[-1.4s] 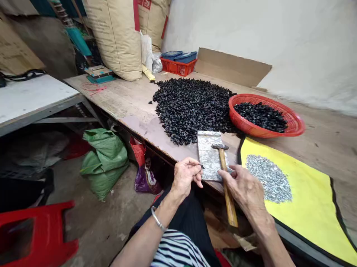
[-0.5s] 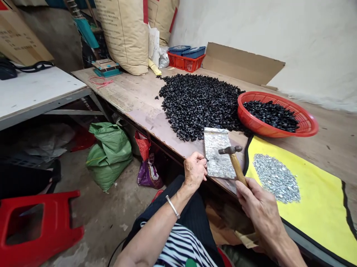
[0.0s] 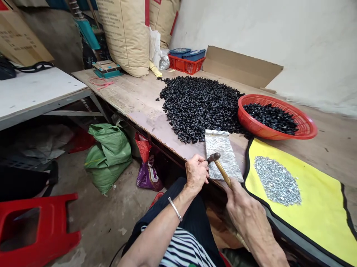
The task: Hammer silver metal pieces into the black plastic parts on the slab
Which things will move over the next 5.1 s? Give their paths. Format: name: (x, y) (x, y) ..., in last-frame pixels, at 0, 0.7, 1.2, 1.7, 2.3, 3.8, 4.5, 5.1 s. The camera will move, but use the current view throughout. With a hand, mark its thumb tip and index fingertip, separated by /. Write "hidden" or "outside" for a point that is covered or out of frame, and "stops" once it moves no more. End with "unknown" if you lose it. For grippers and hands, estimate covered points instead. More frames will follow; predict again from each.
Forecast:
wooden-handled hammer: (229, 182) (228, 184) (245, 183) (236, 184) (235, 180) (235, 180) (243, 194) (239, 189)
small black plastic part: (208, 162) (206, 162) (209, 161) (207, 161) (199, 159) (213, 169) (209, 163) (209, 163)
left hand: (208, 163)/(208, 164) (209, 166)/(208, 165) (209, 165)/(208, 164) (209, 164)/(206, 162) (201, 161)/(199, 158) (217, 172)/(212, 169) (211, 165)/(208, 164) (210, 167)/(209, 166)
right hand: (233, 187)/(232, 176) (233, 191)/(233, 177) (237, 189)/(239, 176) (234, 182)/(233, 175) (211, 166)/(210, 169) (215, 167)/(218, 170) (235, 188)/(238, 189) (236, 189)/(234, 185)

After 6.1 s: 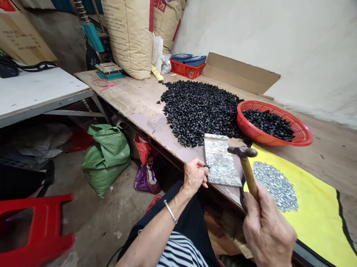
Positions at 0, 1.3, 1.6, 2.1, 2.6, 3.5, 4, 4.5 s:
wooden-handled hammer: (253, 190) (242, 192) (234, 192) (235, 184) (234, 183) (235, 187) stops
small black plastic part: (208, 167) (207, 166) (206, 168) (212, 173) (203, 168) (202, 179) (200, 198) (262, 145)
left hand: (208, 170)/(206, 168) (208, 170)/(206, 168) (208, 170)/(206, 169) (211, 176)/(210, 175) (204, 171)/(200, 169) (200, 181)/(196, 177) (198, 202)/(197, 197) (203, 209)/(204, 199)
right hand: (243, 194)/(249, 178) (234, 198)/(237, 182) (229, 193)/(231, 182) (236, 184)/(232, 178) (234, 185)/(234, 184) (213, 182)/(206, 183) (202, 197)/(202, 209) (263, 148)/(265, 151)

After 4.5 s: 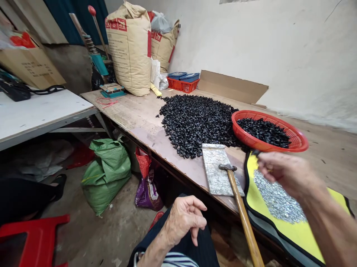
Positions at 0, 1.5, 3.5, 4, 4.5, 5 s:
small black plastic part: hidden hidden hidden (211, 158) (217, 177) (216, 187)
small silver metal piece: hidden hidden hidden (272, 189) (238, 190) (231, 191)
left hand: (205, 224)/(206, 213) (198, 158)/(201, 153) (198, 131)/(195, 132) (211, 159)/(207, 159) (218, 176)/(214, 177) (221, 190)/(222, 195)
right hand: (257, 157)/(260, 160) (224, 187)/(222, 185) unknown

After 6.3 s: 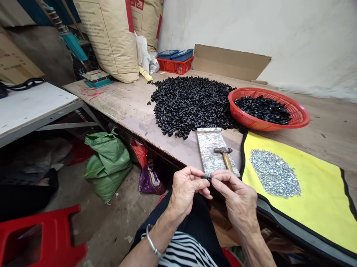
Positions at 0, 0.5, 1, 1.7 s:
small black plastic part: (208, 179) (208, 180) (207, 183) (224, 190)
small silver metal piece: (210, 177) (210, 178) (209, 180) (227, 188)
left hand: (212, 180)/(205, 176) (211, 182)/(205, 178) (211, 184)/(206, 182) (230, 191)/(225, 189)
right hand: (214, 178)/(214, 183) (213, 179)/(215, 183) (209, 182)/(212, 184) (229, 190)/(233, 197)

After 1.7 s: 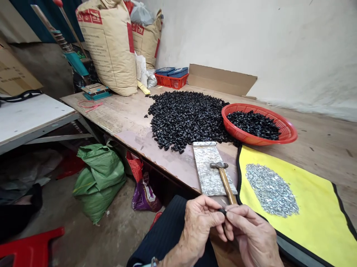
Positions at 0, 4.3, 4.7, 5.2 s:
wooden-handled hammer: (230, 196) (230, 196) (232, 202) (235, 212)
small black plastic part: (222, 212) (201, 228) (195, 192) (201, 185)
small silver metal piece: (225, 210) (203, 228) (198, 192) (204, 185)
left hand: (228, 214)/(223, 211) (202, 230)/(198, 226) (199, 193)/(193, 191) (204, 187)/(199, 184)
right hand: (227, 213)/(232, 220) (216, 231)/(215, 217) (229, 201)/(230, 197) (230, 203)/(227, 205)

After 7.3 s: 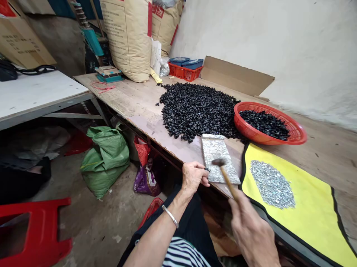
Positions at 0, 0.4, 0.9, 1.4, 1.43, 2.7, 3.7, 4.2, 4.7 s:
wooden-handled hammer: (233, 191) (226, 192) (243, 191) (232, 193) (233, 192) (235, 183) stops
small black plastic part: (207, 170) (206, 170) (206, 169) (207, 168) (206, 170) (208, 182) (208, 194) hidden hidden
small silver metal piece: hidden hidden hidden (209, 168) (209, 169) (210, 182) hidden hidden hidden
left hand: (208, 173)/(206, 170) (208, 172)/(205, 170) (208, 172)/(206, 171) (208, 173)/(205, 170) (208, 173)/(205, 170) (208, 184)/(209, 184) (209, 198)/(209, 192) (203, 188)/(203, 184) (181, 146)/(183, 144)
right hand: (237, 202)/(238, 189) (232, 202)/(230, 190) (237, 201)/(241, 187) (229, 200)/(231, 190) (230, 198)/(232, 189) (211, 188)/(207, 182) (212, 196)/(213, 202) (249, 147)/(252, 150) (201, 179)/(199, 183)

